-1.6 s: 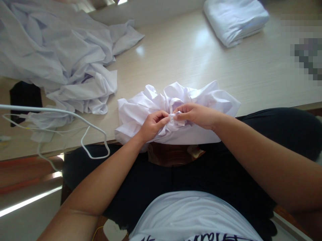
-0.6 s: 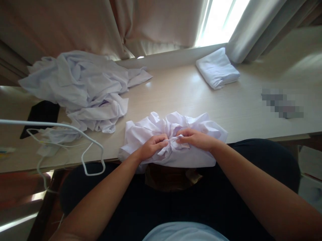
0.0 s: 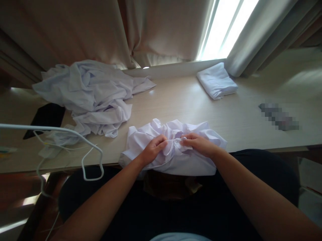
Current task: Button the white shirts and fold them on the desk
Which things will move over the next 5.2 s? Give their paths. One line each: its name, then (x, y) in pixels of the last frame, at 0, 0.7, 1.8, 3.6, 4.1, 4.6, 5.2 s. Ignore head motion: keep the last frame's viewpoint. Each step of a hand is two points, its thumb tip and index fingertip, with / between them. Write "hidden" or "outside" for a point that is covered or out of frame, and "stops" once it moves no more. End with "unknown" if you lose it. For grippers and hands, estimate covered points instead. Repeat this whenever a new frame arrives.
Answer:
white button-up shirt: (174, 148) (171, 147) (174, 143) (176, 144) (180, 146) stops
left hand: (168, 142)/(167, 145) (159, 141)/(157, 142) unknown
right hand: (181, 143)/(185, 147) (194, 116)/(191, 118) (195, 119)/(193, 119) (188, 121)/(185, 120) (190, 121)/(187, 121) (192, 120)/(188, 123) (192, 122)/(189, 125)

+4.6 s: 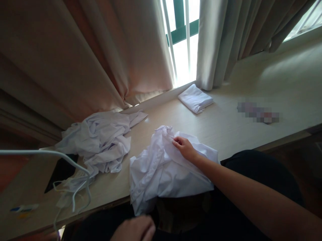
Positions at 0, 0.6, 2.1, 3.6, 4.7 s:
left hand: (157, 206)/(157, 208) (163, 146)/(161, 148) (163, 164)/(161, 166) (165, 162)/(165, 163) (165, 162)/(166, 164)
right hand: (173, 142)/(172, 144) (174, 144)/(174, 146) (164, 162)/(164, 164) (167, 162)/(167, 162) (169, 161)/(169, 163)

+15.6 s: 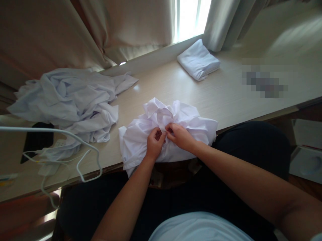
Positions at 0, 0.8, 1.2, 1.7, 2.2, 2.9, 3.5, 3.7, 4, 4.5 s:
left hand: (167, 132)/(164, 135) (166, 133)/(165, 134) (166, 132)/(164, 134) (165, 132)/(165, 134) (165, 132)/(165, 134) (162, 132)/(161, 133) (161, 131)/(160, 133) (160, 131)/(159, 133) (160, 130)/(158, 132) (166, 135)/(165, 133)
right hand: (167, 133)/(167, 132) (168, 132)/(167, 132) (168, 131)/(168, 132) (168, 132)/(168, 133) (167, 132)/(167, 133) (169, 130)/(169, 129) (168, 132)/(169, 134) (168, 132)/(171, 134) (168, 132)/(172, 135) (171, 125)/(174, 129)

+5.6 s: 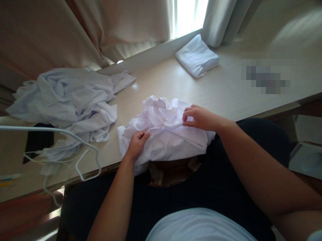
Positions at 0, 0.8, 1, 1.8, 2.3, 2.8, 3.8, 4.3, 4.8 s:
left hand: (150, 134)/(151, 139) (161, 133)/(161, 131) (161, 132)/(159, 133) (158, 132)/(159, 138) (161, 136)/(160, 136) (161, 137)/(160, 137) (164, 139)/(161, 139) stops
right hand: (184, 126)/(187, 125) (166, 125)/(168, 129) (164, 127)/(165, 131) (165, 140)/(167, 139) (163, 136)/(166, 136) (163, 136)/(164, 136) (166, 136)/(166, 136) stops

